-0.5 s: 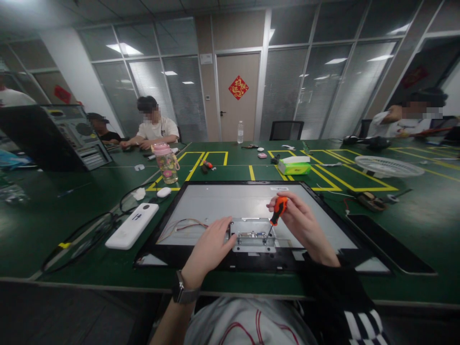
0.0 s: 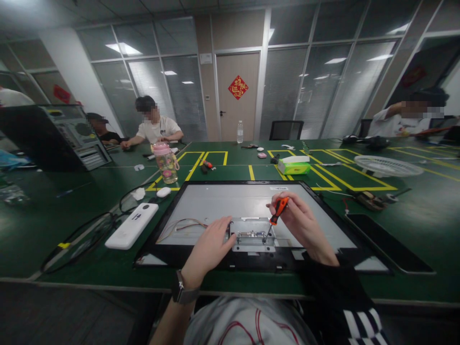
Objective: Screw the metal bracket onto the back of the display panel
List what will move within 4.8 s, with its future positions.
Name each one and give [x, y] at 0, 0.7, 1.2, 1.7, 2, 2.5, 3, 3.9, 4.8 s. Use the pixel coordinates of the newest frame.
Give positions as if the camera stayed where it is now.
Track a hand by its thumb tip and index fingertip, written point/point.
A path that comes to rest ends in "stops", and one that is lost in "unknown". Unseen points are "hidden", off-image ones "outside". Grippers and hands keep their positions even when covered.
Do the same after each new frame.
right hand: [277, 208]/[269, 205] [276, 209]/[269, 205] [275, 208]/[268, 201] [277, 208]/[270, 203] [277, 208]/[270, 201] [277, 207]/[268, 200] [277, 208]/[270, 202] [273, 210]/[265, 197] [274, 206]/[270, 197]

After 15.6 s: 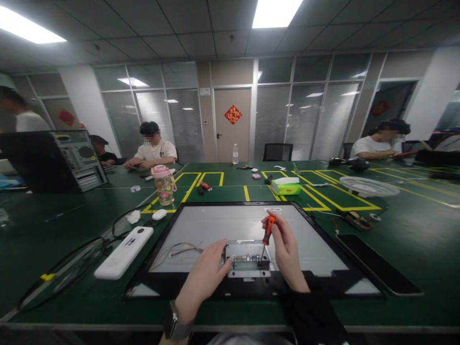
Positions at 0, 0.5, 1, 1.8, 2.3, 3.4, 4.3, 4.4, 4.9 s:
right hand: [262, 232]/[255, 221] [263, 231]/[257, 221] [264, 232]/[256, 224] [261, 233]/[254, 223] [263, 234]/[256, 225] [264, 236]/[260, 230] [264, 234]/[257, 226] [265, 233]/[256, 223] [260, 237]/[261, 231]

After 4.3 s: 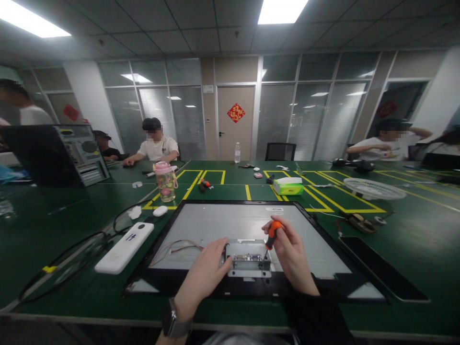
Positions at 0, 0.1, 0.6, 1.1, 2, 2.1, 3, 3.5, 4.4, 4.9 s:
right hand: [267, 235]/[260, 226] [268, 233]/[258, 223] [262, 237]/[263, 231] [263, 235]/[266, 228] [270, 232]/[262, 220] [267, 233]/[262, 223] [276, 233]/[268, 227] [274, 233]/[266, 230] [275, 231]/[266, 221] [271, 233]/[270, 228]

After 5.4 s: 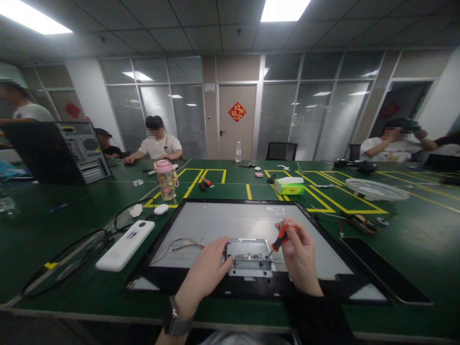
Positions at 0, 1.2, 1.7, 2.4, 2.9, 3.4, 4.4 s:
right hand: [276, 234]/[275, 232] [276, 236]/[273, 232] [278, 238]/[278, 238] [279, 233]/[271, 230] [279, 232]/[268, 226] [275, 237]/[270, 233] [279, 235]/[271, 231]

